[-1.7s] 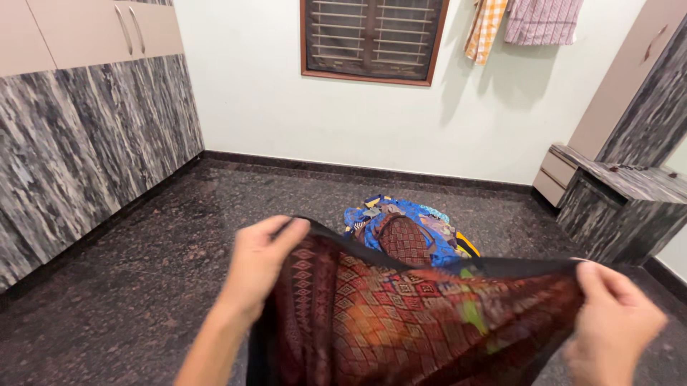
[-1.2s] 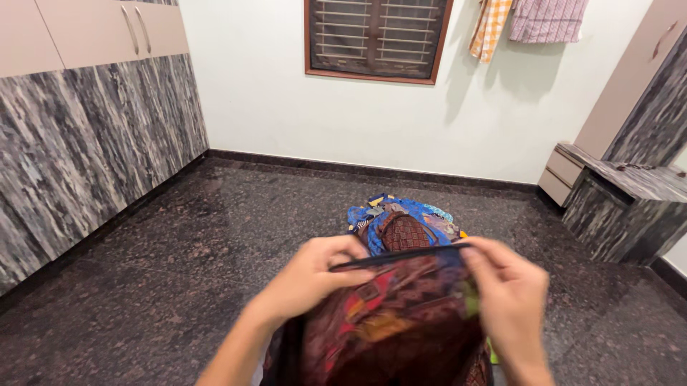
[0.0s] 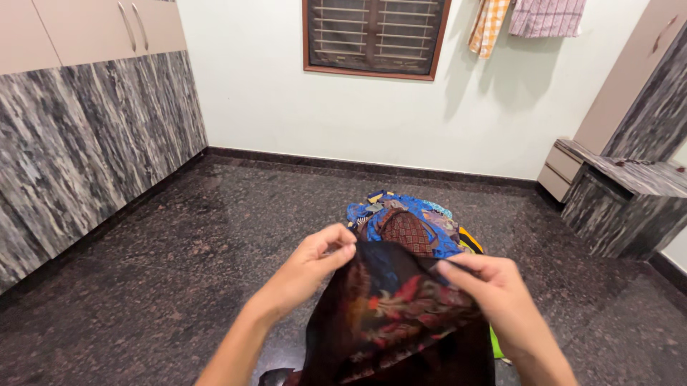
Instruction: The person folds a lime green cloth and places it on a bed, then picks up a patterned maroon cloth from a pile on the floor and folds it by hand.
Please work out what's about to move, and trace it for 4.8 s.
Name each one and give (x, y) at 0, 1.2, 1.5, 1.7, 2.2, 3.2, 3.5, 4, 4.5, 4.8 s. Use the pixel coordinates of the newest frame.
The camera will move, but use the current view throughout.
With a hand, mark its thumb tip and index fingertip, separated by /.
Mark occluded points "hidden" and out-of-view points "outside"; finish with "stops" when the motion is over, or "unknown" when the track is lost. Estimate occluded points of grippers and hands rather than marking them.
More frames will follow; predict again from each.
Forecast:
maroon patterned cloth with black border: (399, 320) (401, 320) (383, 334) (379, 329) (346, 311) (398, 347) (399, 350) (343, 328) (369, 339) (361, 341)
left hand: (358, 252)/(358, 252) (299, 237)/(297, 247) (376, 265)/(381, 265) (383, 248)/(389, 249) (243, 185)/(251, 180) (390, 272)/(392, 290) (402, 296)/(406, 312) (285, 218)/(295, 224) (204, 236)/(219, 245) (310, 274)/(313, 270)
right hand: (444, 270)/(440, 272) (509, 273)/(501, 270) (426, 292)/(422, 273) (390, 301)/(382, 293) (438, 300)/(438, 293) (400, 287)/(399, 289) (409, 295)/(400, 298) (411, 330)/(408, 320) (462, 273)/(456, 277) (394, 289)/(394, 301)

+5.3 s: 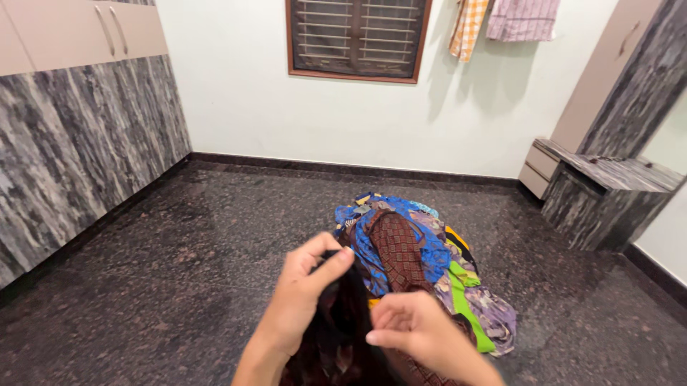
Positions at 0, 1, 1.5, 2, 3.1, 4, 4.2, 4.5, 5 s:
maroon patterned cloth with black border: (343, 338) (286, 354) (357, 335) (370, 358) (318, 322) (320, 333) (342, 357) (345, 356) (323, 324)
left hand: (348, 254)/(343, 269) (162, 254)/(168, 265) (161, 275)/(170, 287) (357, 320)/(362, 306) (129, 276)/(137, 284) (207, 277)/(189, 304) (317, 333)/(321, 312) (336, 305)/(331, 310) (173, 263)/(169, 268)
right hand: (368, 335)/(374, 327) (402, 368)/(408, 354) (467, 283)/(453, 282) (352, 306)/(348, 311) (445, 276)/(443, 258) (403, 282)/(403, 293) (345, 312)/(347, 314) (347, 316)/(346, 303) (466, 293)/(467, 275)

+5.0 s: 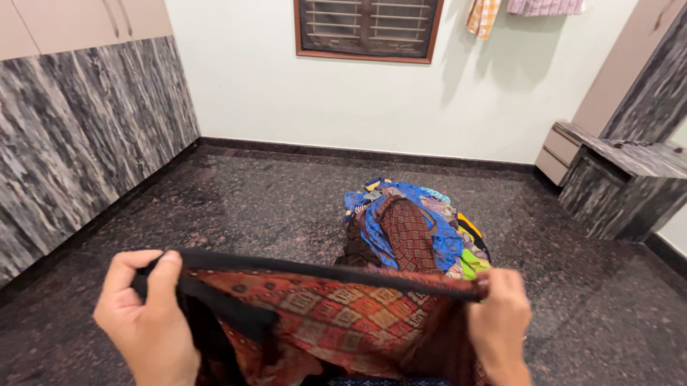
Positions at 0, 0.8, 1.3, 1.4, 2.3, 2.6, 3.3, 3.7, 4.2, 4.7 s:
maroon patterned cloth with black border: (327, 320) (319, 328) (362, 351) (366, 352) (326, 336) (332, 333) (346, 357) (326, 322) (346, 316) (320, 317)
left hand: (174, 255)/(169, 261) (154, 279)/(128, 292) (350, 318)/(349, 304) (352, 311)/(341, 305) (163, 256)/(141, 286) (173, 260)/(147, 282) (333, 305)/(309, 299) (212, 265)/(175, 283) (157, 261)/(151, 266) (126, 243)/(113, 272)
right hand: (475, 290)/(476, 272) (433, 267)/(435, 279) (343, 300)/(341, 307) (356, 305)/(353, 302) (522, 266)/(514, 263) (449, 254)/(446, 266) (371, 333)/(368, 323) (455, 284)/(445, 269) (512, 243)/(515, 243) (461, 275)/(465, 263)

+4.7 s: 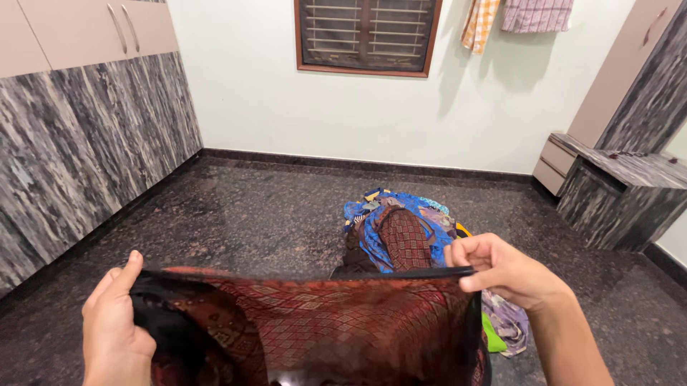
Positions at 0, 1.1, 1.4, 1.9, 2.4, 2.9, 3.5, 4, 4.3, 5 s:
maroon patterned cloth with black border: (322, 327) (332, 334) (373, 346) (369, 345) (346, 346) (312, 339) (333, 317) (367, 338) (343, 343) (328, 316)
left hand: (133, 254)/(120, 283) (185, 248)/(173, 254) (363, 286)/(371, 269) (353, 253)/(338, 270) (337, 259)/(329, 281) (216, 233)/(222, 250) (156, 246)/(163, 263) (325, 305)/(333, 270) (320, 281)/(310, 275) (201, 287)/(183, 286)
right hand: (461, 284)/(464, 273) (434, 236)/(432, 246) (365, 265)/(364, 275) (388, 297)/(380, 289) (348, 297)/(348, 289) (404, 327)/(407, 321) (473, 259)/(466, 267) (348, 277)/(350, 284) (358, 325)/(360, 315) (467, 266)/(468, 259)

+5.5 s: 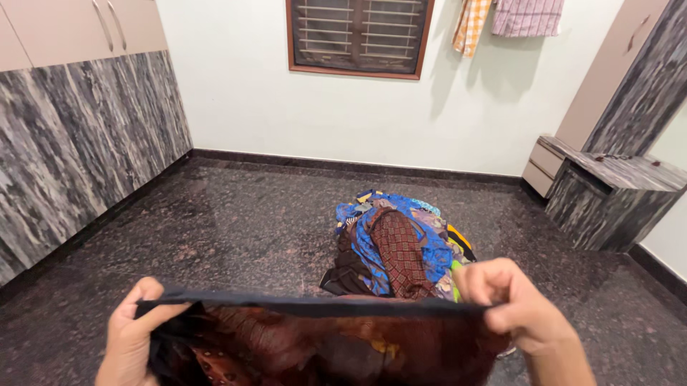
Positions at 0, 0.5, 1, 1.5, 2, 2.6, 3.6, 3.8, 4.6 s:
maroon patterned cloth with black border: (327, 343) (304, 349) (327, 338) (332, 365) (315, 365) (292, 370) (291, 357) (265, 353) (335, 375)
left hand: (181, 300)/(152, 303) (143, 303)/(109, 324) (204, 285)/(186, 300) (310, 311)/(302, 302) (282, 323)/(271, 305) (264, 322)/(243, 308) (227, 306)/(197, 306) (153, 292)/(122, 299) (220, 333)/(207, 332)
right hand: (467, 318)/(476, 303) (425, 307)/(421, 306) (388, 274)/(391, 280) (347, 333)/(351, 330) (329, 332)/(318, 304) (311, 347)/(313, 328) (355, 372)/(348, 346) (415, 381)/(407, 362) unknown

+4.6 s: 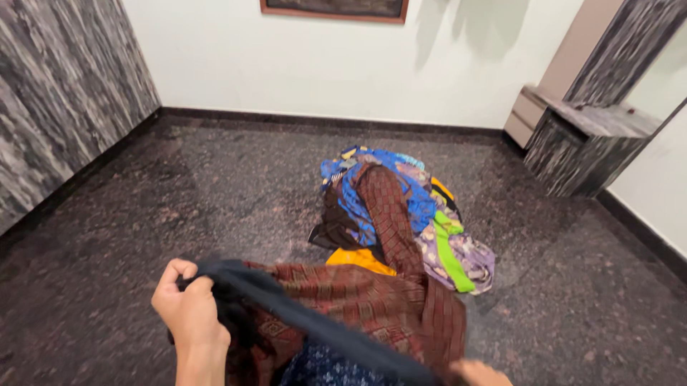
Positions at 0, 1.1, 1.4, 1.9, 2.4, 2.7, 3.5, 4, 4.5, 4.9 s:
maroon patterned cloth with black border: (327, 316) (326, 304) (309, 286) (338, 307) (293, 288) (292, 275) (301, 256) (299, 266) (291, 258) (295, 251)
left hand: (210, 282)/(195, 281) (179, 269)/(157, 270) (214, 250)/(190, 262) (317, 259)/(306, 246) (174, 223)/(156, 216) (135, 233)/(115, 225) (176, 213)/(151, 225) (292, 168)/(260, 188) (271, 132)/(236, 147) (238, 114)/(201, 132)

